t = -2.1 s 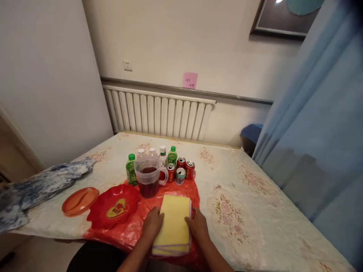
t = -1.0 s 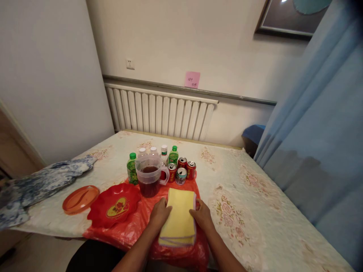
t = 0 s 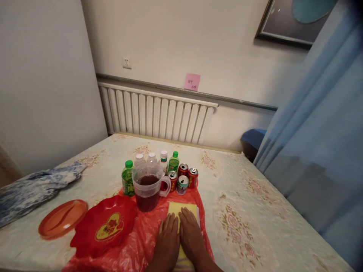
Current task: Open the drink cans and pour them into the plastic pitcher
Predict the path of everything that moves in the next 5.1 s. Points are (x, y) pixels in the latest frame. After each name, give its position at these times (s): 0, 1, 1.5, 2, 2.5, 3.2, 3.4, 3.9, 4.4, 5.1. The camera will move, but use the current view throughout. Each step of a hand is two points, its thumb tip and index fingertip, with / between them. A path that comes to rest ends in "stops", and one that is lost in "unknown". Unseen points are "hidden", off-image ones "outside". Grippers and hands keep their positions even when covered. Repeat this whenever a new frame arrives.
green drink can: (182, 184) (182, 184) (182, 184) (184, 183) (183, 184) (180, 206) (177, 214) (176, 219) (175, 221) (173, 223)
left hand: (173, 232)/(178, 219) (171, 216)/(176, 217) (169, 213)/(174, 214) (168, 213)/(172, 216) (167, 214)/(172, 216) (171, 225)/(173, 199) (170, 230)/(175, 202) (170, 238)/(176, 210) (168, 240)/(174, 215) (167, 244)/(172, 216)
right hand: (185, 225)/(179, 214) (184, 223)/(178, 213) (186, 214)/(184, 203) (179, 186)/(185, 177) (178, 184)/(183, 182) (179, 210)/(181, 192) (177, 220)/(176, 199) (175, 231)/(173, 205) (174, 234)/(172, 206) (172, 234)/(170, 207)

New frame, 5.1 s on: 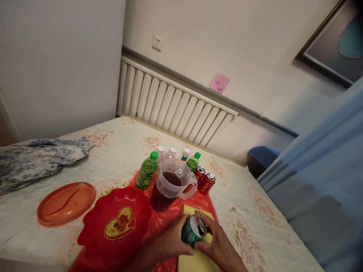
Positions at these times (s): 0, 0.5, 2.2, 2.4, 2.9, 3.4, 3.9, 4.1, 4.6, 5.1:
green drink can: (194, 230) (193, 230) (192, 234) (191, 234) (192, 238) (193, 240) (192, 236) (191, 229) (190, 219) (190, 218)
clear plastic pitcher: (170, 184) (170, 184) (172, 185) (172, 185) (174, 185) (185, 181) (228, 188) (240, 206) (244, 242) (239, 246)
left hand: (192, 256)/(196, 223) (190, 255)/(193, 226) (191, 259)/(192, 228) (190, 259)/(192, 226) (188, 266)/(191, 229) (187, 268)/(192, 229) (188, 261)/(193, 226) (189, 252)/(194, 219) (187, 239)/(193, 209) (187, 236)/(192, 207)
right hand: (200, 246)/(195, 213) (197, 245)/(194, 213) (194, 179)/(192, 192) (193, 180)/(193, 192) (196, 178)/(197, 190) (210, 176)/(212, 185) (260, 181)/(270, 193) (276, 197)/(284, 211) (275, 233)/(287, 253) (273, 234)/(281, 255)

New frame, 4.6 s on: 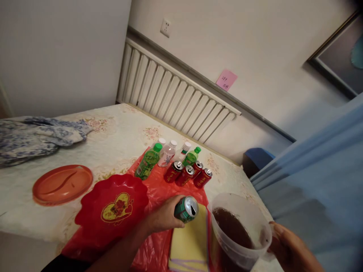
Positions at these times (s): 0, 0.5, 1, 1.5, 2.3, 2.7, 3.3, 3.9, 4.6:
clear plastic pitcher: (238, 233) (232, 236) (231, 237) (228, 234) stops
right hand: (269, 227)/(277, 245) (266, 227)/(270, 247) (261, 222)/(271, 247) (257, 219)/(270, 244) (254, 217)/(268, 240) (253, 217)/(267, 239) stops

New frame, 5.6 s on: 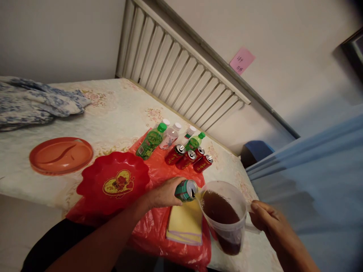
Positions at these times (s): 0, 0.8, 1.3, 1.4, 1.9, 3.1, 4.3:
green drink can: (186, 190) (186, 191) (186, 196) (186, 200) (185, 216) (189, 207) (192, 201)
clear plastic pitcher: (223, 215) (222, 214) (228, 203) (226, 196) (200, 169) (181, 162) (181, 162)
left hand: (180, 203)/(189, 183) (180, 204)/(189, 183) (181, 214)/(190, 188) (180, 218)/(189, 192) (173, 240)/(187, 207) (182, 225)/(193, 197) (189, 216)/(197, 192)
right hand: (250, 203)/(262, 222) (248, 202)/(258, 221) (256, 199)/(261, 213) (257, 193)/(260, 207) (230, 170)/(231, 182) (212, 188)/(209, 182) (188, 215)/(192, 200)

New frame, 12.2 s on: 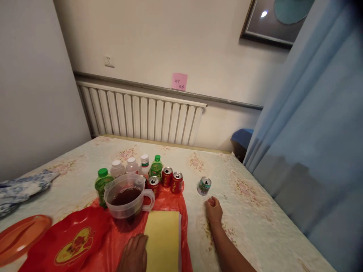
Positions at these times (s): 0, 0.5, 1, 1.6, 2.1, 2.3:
green drink can: (204, 186) (204, 186) (198, 189) (191, 193) (187, 197) (187, 197)
right hand: (208, 201)/(211, 197) (201, 189)/(205, 185) unknown

